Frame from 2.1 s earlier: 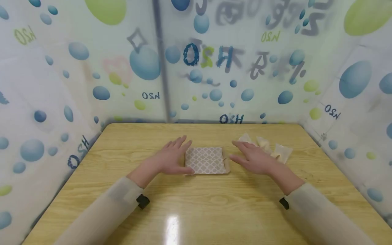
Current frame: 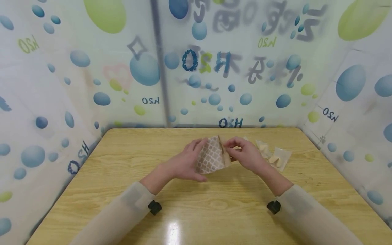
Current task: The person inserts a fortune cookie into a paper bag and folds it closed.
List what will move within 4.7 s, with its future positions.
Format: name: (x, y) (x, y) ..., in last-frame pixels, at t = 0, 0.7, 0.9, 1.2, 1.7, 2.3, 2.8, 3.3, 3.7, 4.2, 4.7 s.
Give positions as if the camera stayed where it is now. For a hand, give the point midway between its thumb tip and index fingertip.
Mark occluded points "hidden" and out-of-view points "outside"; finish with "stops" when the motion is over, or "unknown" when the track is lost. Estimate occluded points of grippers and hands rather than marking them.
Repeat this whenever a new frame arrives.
left hand: (204, 159) (199, 154) (200, 156) (202, 157) (198, 156) (198, 156) (200, 157) (198, 156) (197, 155) stops
right hand: (222, 148) (222, 148) (217, 150) (213, 152) (215, 150) (219, 152) (220, 151) (219, 151) (233, 149) (275, 152) (275, 158)

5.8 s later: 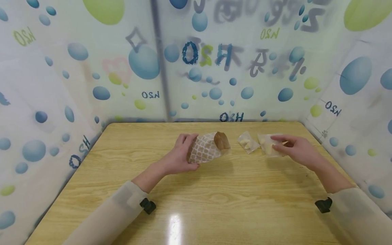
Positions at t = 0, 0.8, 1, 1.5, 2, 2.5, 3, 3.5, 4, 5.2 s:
wrapped fortune cookie: (271, 145) (235, 149) (232, 148) (227, 148) (225, 147) (224, 150) (224, 150) hidden hidden hidden
right hand: (269, 143) (230, 147) (227, 144) (223, 147) (228, 144) (224, 148) (221, 149) (223, 149) (247, 138) (262, 143)

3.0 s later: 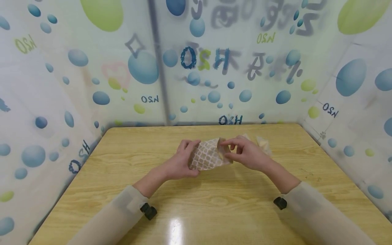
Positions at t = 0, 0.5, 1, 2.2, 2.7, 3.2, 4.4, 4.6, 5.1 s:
wrapped fortune cookie: (263, 144) (263, 144) hidden (265, 145) (267, 146) (268, 150) (259, 146) (253, 145) (237, 149)
right hand: (220, 152) (222, 151) (246, 140) (261, 145) (265, 148) (264, 151) (255, 141) (249, 141) (236, 145)

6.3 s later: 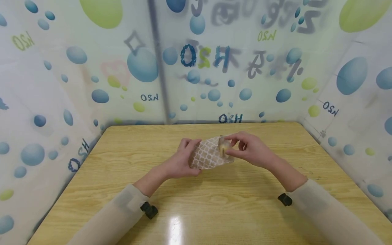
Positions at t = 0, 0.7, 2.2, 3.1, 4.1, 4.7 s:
wrapped fortune cookie: (245, 144) (245, 144) (245, 144) (247, 144) (244, 151) (234, 148)
right hand: (223, 146) (228, 145) (242, 138) (243, 144) (242, 147) (234, 145)

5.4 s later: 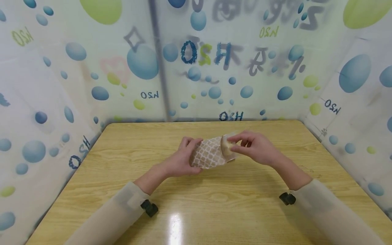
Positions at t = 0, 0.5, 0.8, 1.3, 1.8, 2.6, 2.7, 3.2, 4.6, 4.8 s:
left hand: (199, 155) (200, 154) (198, 153) (198, 154) (198, 154) (198, 153) (199, 154) (200, 155) (203, 147) (202, 144)
right hand: (227, 145) (223, 146) (232, 140) (228, 142) (227, 144) (223, 144) (223, 144) (221, 147) (218, 136) (218, 137)

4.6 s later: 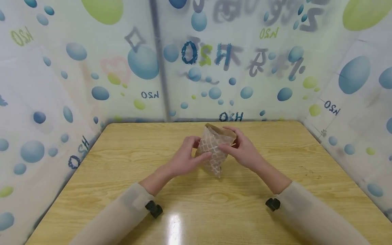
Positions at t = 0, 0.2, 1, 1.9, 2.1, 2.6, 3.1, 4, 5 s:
patterned brown paper bag: (215, 149) (216, 149) (212, 151) (212, 151) (213, 151) (212, 153) (211, 156) stops
right hand: (218, 136) (219, 138) (219, 143) (215, 148) (218, 140) (219, 144) (218, 146) (216, 148) (215, 144)

